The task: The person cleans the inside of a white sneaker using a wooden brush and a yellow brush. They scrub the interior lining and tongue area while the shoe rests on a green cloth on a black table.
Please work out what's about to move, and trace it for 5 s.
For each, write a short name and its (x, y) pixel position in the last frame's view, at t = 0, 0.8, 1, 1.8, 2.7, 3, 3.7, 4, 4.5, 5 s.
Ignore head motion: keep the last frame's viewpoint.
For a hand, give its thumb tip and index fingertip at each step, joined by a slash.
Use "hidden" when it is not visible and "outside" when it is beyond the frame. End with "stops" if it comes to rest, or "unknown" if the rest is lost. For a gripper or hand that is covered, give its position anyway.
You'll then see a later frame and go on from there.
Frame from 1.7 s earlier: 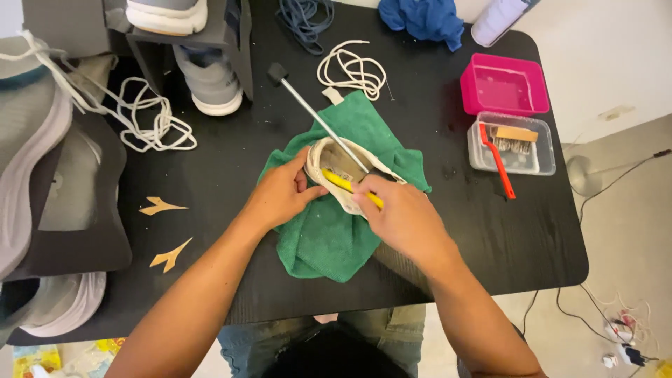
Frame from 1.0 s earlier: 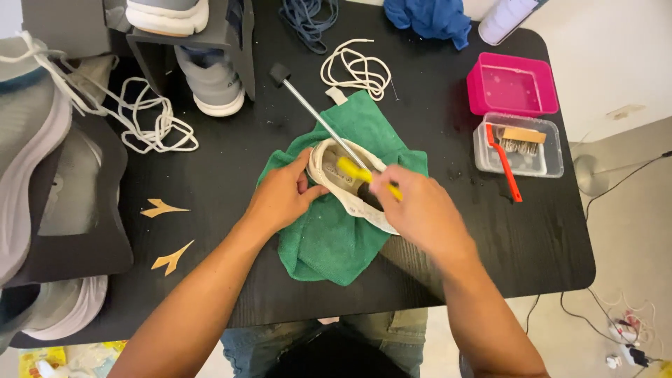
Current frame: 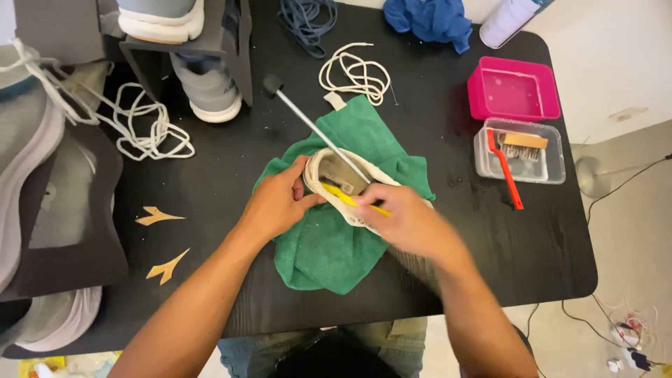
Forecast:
white sneaker with spring shoe tree: (359, 191) (367, 192) (366, 195) (367, 197) (368, 196) (367, 196) (367, 195) (370, 195) (373, 191) (378, 195)
yellow brush: (355, 202) (366, 193) (369, 187) (383, 206) (364, 192) (373, 196) (364, 191) (360, 200) (358, 180) (353, 206)
left hand: (323, 200)/(306, 157) (326, 205)/(315, 152) (326, 201)/(326, 150) (330, 216)/(328, 164) (326, 216)/(323, 166) (326, 216)/(322, 162) (327, 216)/(321, 161) (327, 217)/(323, 160) (325, 216)/(324, 159) (335, 219)/(331, 160)
right hand: (360, 206)/(354, 203) (380, 202)/(370, 196) (384, 198)/(373, 186) (399, 212)/(393, 211) (376, 204)/(374, 212) (388, 202)/(380, 209) (375, 203)/(383, 214) (374, 210)/(379, 218) (371, 200)/(359, 194) (362, 217)/(362, 219)

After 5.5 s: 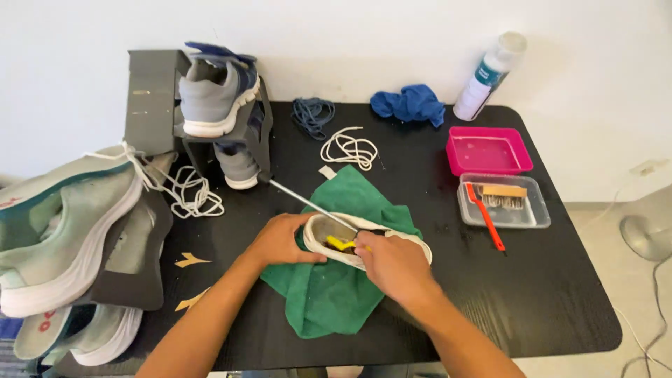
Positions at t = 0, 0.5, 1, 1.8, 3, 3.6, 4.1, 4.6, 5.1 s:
white sneaker with spring shoe tree: (364, 238) (361, 238) (363, 240) (353, 236) (358, 249) (353, 254) (354, 242) (356, 251) (362, 253)
yellow brush: (353, 246) (343, 231) (335, 245) (352, 235) (349, 228) (338, 238) (337, 239) (345, 235) (459, 193)
left hand: (328, 264)/(327, 215) (332, 261)/(329, 211) (327, 258)/(325, 209) (325, 254)/(326, 209) (314, 243)/(324, 207) (316, 245)/(320, 213) (330, 265)/(324, 214) stops
right hand: (361, 251)/(359, 251) (352, 239)/(354, 244) (341, 254)/(346, 259) (363, 240)/(362, 245) (357, 234)/(355, 234) (344, 244)/(349, 247) (344, 245)/(361, 256) (355, 242)/(362, 244) (479, 199)/(474, 210)

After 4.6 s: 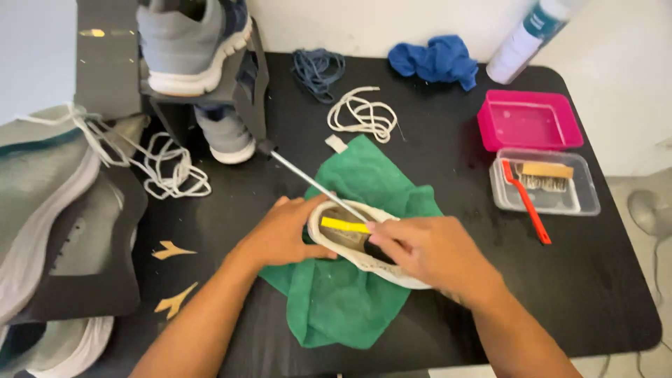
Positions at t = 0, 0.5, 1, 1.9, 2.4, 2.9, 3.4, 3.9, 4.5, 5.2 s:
white sneaker with spring shoe tree: (373, 245) (377, 243) (344, 242) (349, 241) (355, 240) (371, 245) (379, 246) (376, 245) (367, 241) (368, 239)
yellow brush: (362, 228) (508, 177) (576, 180) (571, 202) (588, 186) (580, 179) (561, 171) (393, 236) (356, 224) (364, 230)
left hand: (341, 265)/(336, 198) (334, 261)/(335, 196) (304, 253)/(314, 207) (311, 255)/(323, 205) (317, 255)/(329, 204) (326, 259)/(335, 204) (333, 258)/(337, 203) (337, 260)/(342, 208) (335, 261)/(341, 208) (340, 263)/(336, 200)
right hand: (376, 238)/(384, 240) (534, 186)/(525, 199) (595, 188)/(578, 203) (579, 208)/(585, 215) (599, 197)/(600, 204) (596, 187)/(588, 212) (578, 182)/(572, 202) (412, 248)/(409, 235) (369, 223)/(381, 240) (377, 236)/(389, 254)

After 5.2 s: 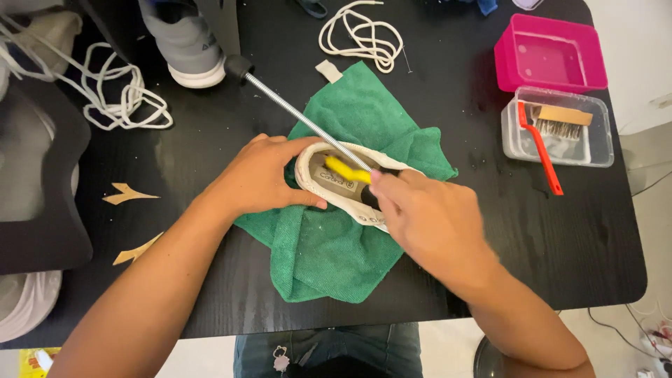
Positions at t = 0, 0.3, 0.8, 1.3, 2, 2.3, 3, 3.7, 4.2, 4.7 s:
white sneaker with spring shoe tree: (365, 187) (374, 187) (373, 187) (376, 186) (375, 185) (373, 188) (373, 197) (382, 199) (384, 204) (386, 206)
yellow brush: (362, 175) (339, 178) (364, 181) (361, 174) (356, 167) (358, 187) (398, 205) (378, 220) (321, 224) (324, 232)
left hand: (332, 212)/(329, 141) (332, 213)/(331, 141) (333, 209)/(330, 136) (331, 211)/(328, 136) (336, 210)/(335, 136) (343, 197)/(333, 139) (319, 158)/(307, 168) (319, 159)/(304, 179) (326, 172)/(318, 171) (324, 173)/(308, 188)
right hand: (378, 183)/(390, 203) (352, 184)/(362, 204) (391, 201)/(388, 210) (390, 194)/(379, 200) (376, 187)/(374, 192) (382, 207)/(374, 196) (419, 225)/(393, 214) (387, 252)/(381, 245) (311, 255)/(310, 246) (328, 265)/(316, 261)

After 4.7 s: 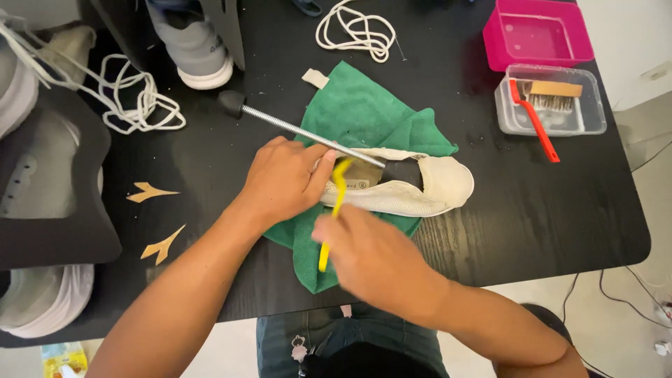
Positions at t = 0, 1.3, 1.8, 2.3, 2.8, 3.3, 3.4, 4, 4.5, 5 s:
white sneaker with spring shoe tree: (392, 183) (391, 181) (378, 183) (378, 183) (380, 185) (377, 184) (376, 184) (381, 185) (378, 186) (374, 139)
yellow brush: (335, 210) (381, 210) (385, 178) (385, 185) (386, 188) (369, 190) (360, 171) (390, 189) (366, 187) (370, 154)
left hand: (331, 156)/(316, 173) (331, 158)/(327, 163) (339, 226)/(351, 157) (346, 217)/(357, 155) (348, 223)/(355, 154) (346, 223)/(355, 155) (348, 223)/(357, 160) (348, 223)/(358, 153) (347, 216)/(356, 153) (338, 170)/(344, 140)
right hand: (342, 241)/(330, 237) (371, 208)/(374, 212) (413, 204)/(391, 195) (403, 191)/(409, 196) (412, 186)/(420, 200) (397, 202)/(380, 196) (394, 182)/(374, 176) (422, 190)/(409, 198) (399, 197)/(382, 191) (390, 165)/(405, 169)

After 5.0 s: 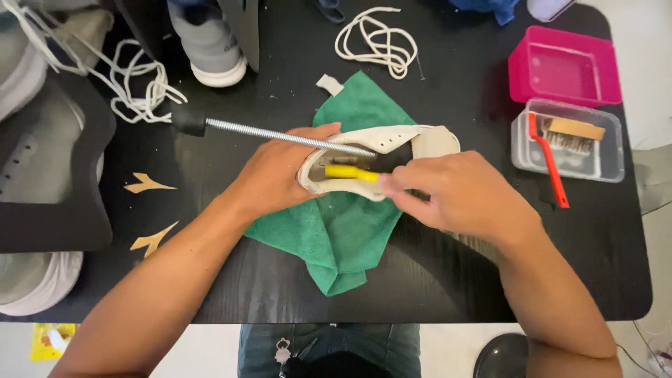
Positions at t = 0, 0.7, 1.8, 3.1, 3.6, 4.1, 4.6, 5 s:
white sneaker with spring shoe tree: (378, 161) (391, 172) (386, 162) (381, 166) stops
yellow brush: (372, 176) (368, 192) (351, 181) (384, 164) (384, 171) (392, 176) (371, 195) (365, 182)
left hand: (338, 187)/(348, 157) (341, 210)/(351, 125) (349, 207)/(352, 119) (343, 205)/(345, 123) (343, 205)/(343, 124) (340, 204)/(340, 123) stops
right hand: (391, 190)/(406, 196) (380, 200)/(384, 205) (363, 190)/(370, 203) (392, 173)/(405, 178) (389, 179)/(392, 187) (405, 189)/(407, 191) (375, 202)/(384, 205) (372, 192)/(379, 193)

